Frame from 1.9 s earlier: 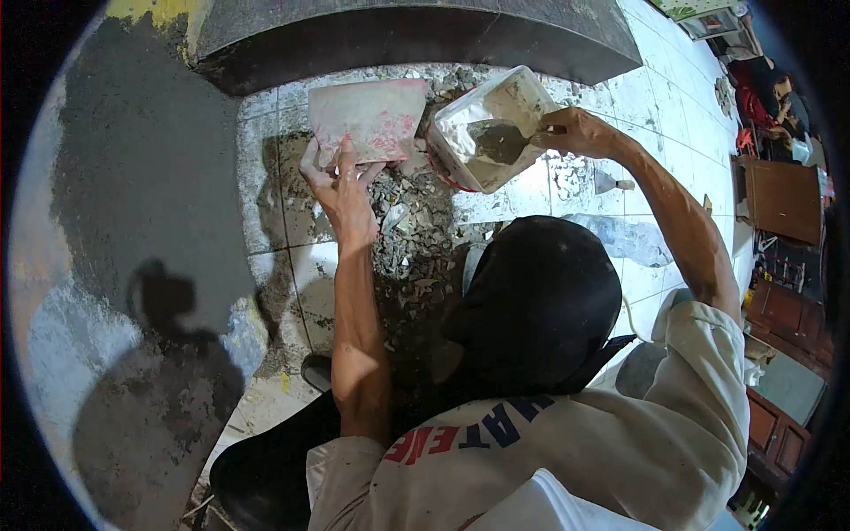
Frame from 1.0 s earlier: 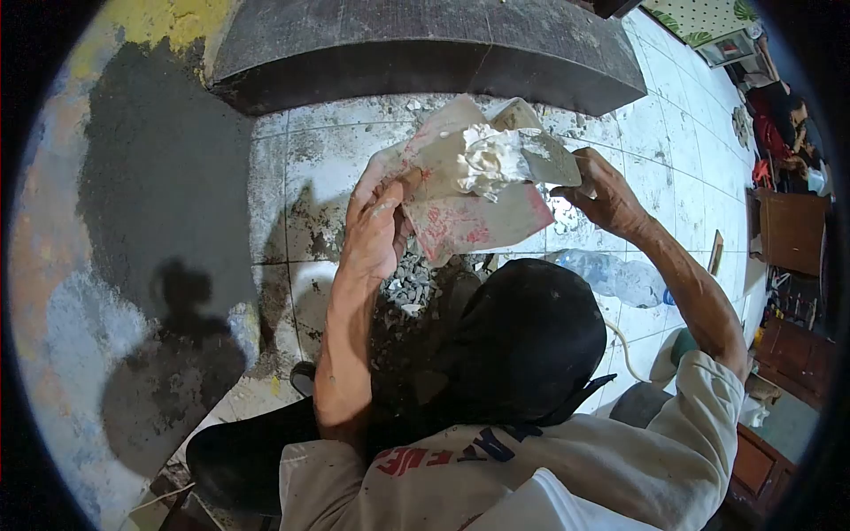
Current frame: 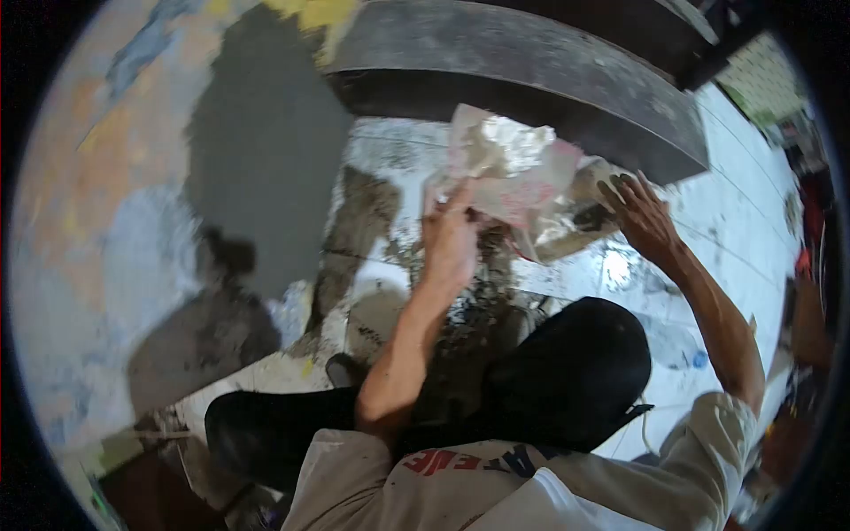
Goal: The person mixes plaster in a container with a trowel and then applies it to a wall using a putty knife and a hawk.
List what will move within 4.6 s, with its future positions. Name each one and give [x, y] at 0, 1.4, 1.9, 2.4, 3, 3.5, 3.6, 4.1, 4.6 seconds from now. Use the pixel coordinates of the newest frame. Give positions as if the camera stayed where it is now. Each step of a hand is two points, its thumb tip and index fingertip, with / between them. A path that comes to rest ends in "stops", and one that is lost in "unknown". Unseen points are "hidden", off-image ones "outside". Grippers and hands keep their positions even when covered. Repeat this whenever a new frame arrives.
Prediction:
pink-patterned plastic plaster spreader: [507, 166] [338, 166] [318, 177] [289, 179] [237, 190] [163, 226] [180, 208] [332, 142] [330, 155]
left hand: [470, 183]/[453, 167] [340, 394]/[366, 352] [344, 403]/[364, 359] [346, 402]/[370, 363] [348, 403]/[370, 367] [350, 402]/[372, 365] [351, 401]/[374, 363] [353, 407]/[376, 369] [336, 403]/[351, 356]
right hand: [623, 212]/[604, 182] [347, 157]/[345, 165] [322, 164]/[318, 172] [294, 161]/[289, 170] [234, 171]/[234, 180] [148, 196]/[157, 206] [175, 144]/[183, 160] [349, 117]/[342, 131] [326, 130]/[329, 137]

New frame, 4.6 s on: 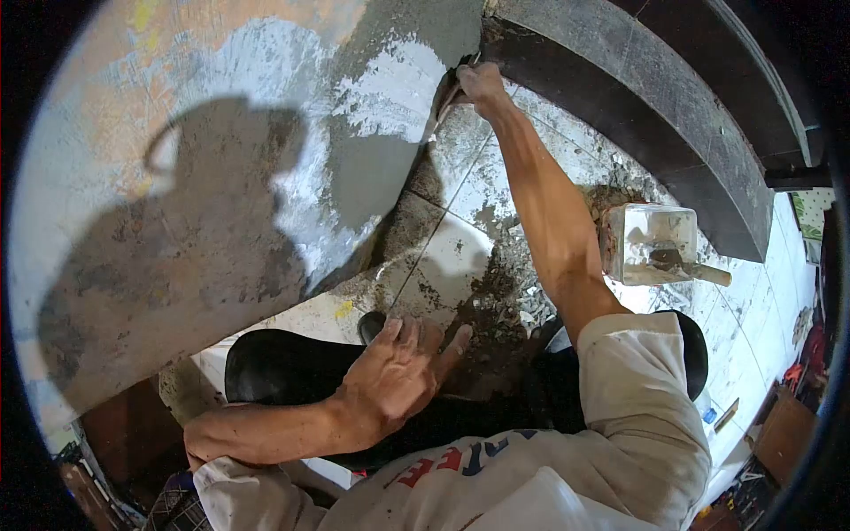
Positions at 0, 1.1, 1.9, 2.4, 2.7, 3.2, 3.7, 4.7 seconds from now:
pink-patterned plastic plaster spreader: [452, 96] [472, 89] outside [490, 1] [443, 33] [360, 67] [400, 26] [421, 21]
left hand: [425, 376]/[465, 329] [439, 358]/[479, 320] [436, 382]/[475, 337] [439, 389]/[479, 344] [449, 395]/[492, 353] [449, 397]/[485, 353] [446, 402]/[483, 356] [460, 393]/[494, 350]
right hand: [458, 69]/[456, 78] [479, 85]/[474, 85] [414, 27]/[413, 18] [487, 13]/[485, 13] [449, 65]/[438, 66] [366, 131]/[361, 92] [401, 99]/[398, 60] [423, 79]/[427, 28]

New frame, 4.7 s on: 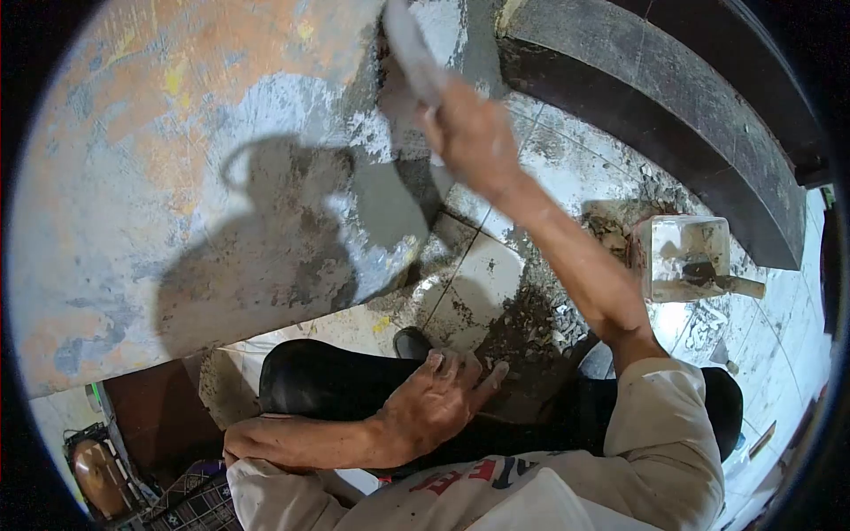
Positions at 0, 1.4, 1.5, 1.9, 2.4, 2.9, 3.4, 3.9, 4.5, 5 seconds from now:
pink-patterned plastic plaster spreader: [416, 56] [453, 129] [461, 111] outside [506, 7] outside outside outside outside outside
right hand: [427, 108]/[420, 62] [471, 124]/[463, 138] [491, 110]/[480, 123] outside outside/[508, 8] outside outside outside outside outside

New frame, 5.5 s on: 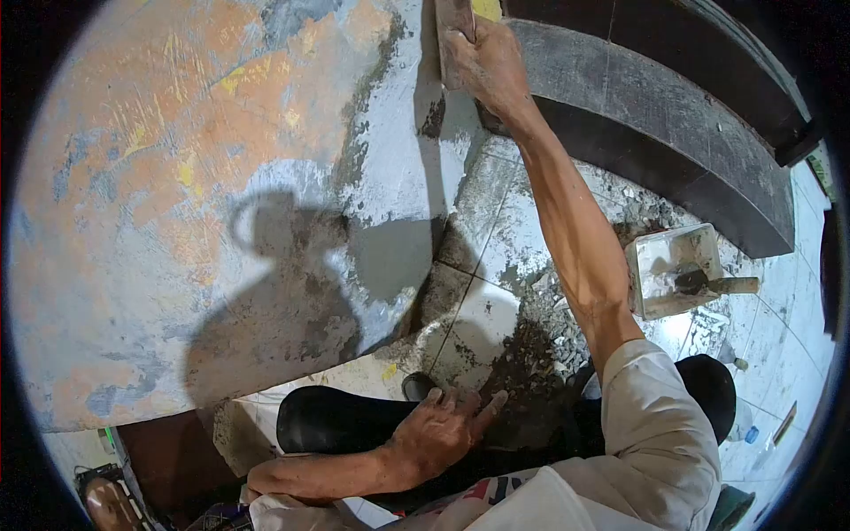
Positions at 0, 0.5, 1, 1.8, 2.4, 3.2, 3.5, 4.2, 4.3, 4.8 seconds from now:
pink-patterned plastic plaster spreader: [456, 33] [429, 32] [425, 54] [438, 43] [391, 56] [471, 79] [389, 138] [415, 113] [463, 51] [487, 42]
right hand: [450, 37]/[455, 36] [426, 51]/[426, 37] [430, 77]/[428, 62] [448, 77]/[446, 43] [406, 106]/[399, 86] [476, 111]/[467, 78] [421, 180]/[398, 151] [440, 142]/[428, 108] [478, 82]/[475, 49] [492, 51]/[488, 39]

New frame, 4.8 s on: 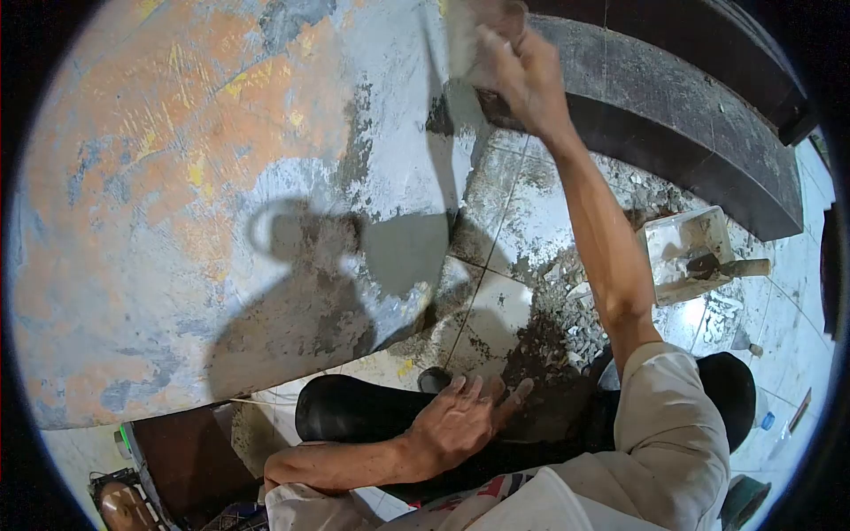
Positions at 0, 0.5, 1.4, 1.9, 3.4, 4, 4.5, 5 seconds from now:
pink-patterned plastic plaster spreader: [481, 35] [484, 47] [446, 76] [389, 74] [402, 151] [454, 134] [429, 179] [384, 182]
right hand: [486, 43]/[482, 32] [494, 63]/[488, 49] [456, 114]/[453, 85] [431, 121]/[419, 92] [444, 170]/[417, 136] [468, 157]/[455, 121] [457, 197]/[442, 168] [421, 226]/[401, 208]

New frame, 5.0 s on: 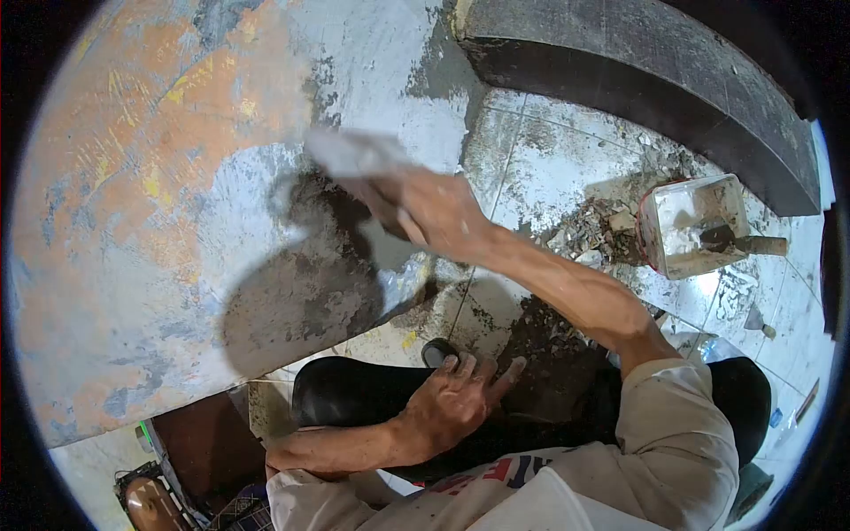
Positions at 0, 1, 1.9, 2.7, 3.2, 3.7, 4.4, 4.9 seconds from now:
pink-patterned plastic plaster spreader: [356, 157] [409, 185] [393, 134] [453, 90] [493, 125] [423, 124] [377, 141] [495, 138]
left hand: [487, 397]/[517, 356] [477, 394]/[510, 355] [482, 398]/[515, 357] [486, 400]/[522, 360] [485, 401]/[523, 362] [474, 420]/[508, 385] [484, 417]/[510, 379] [487, 410]/[510, 371]
right hand: [401, 200]/[375, 184] [441, 201]/[420, 183] [434, 157]/[399, 144] [490, 115]/[453, 94] [495, 153]/[476, 120] [436, 160]/[429, 124] [395, 182]/[385, 156] [505, 129]/[506, 140]

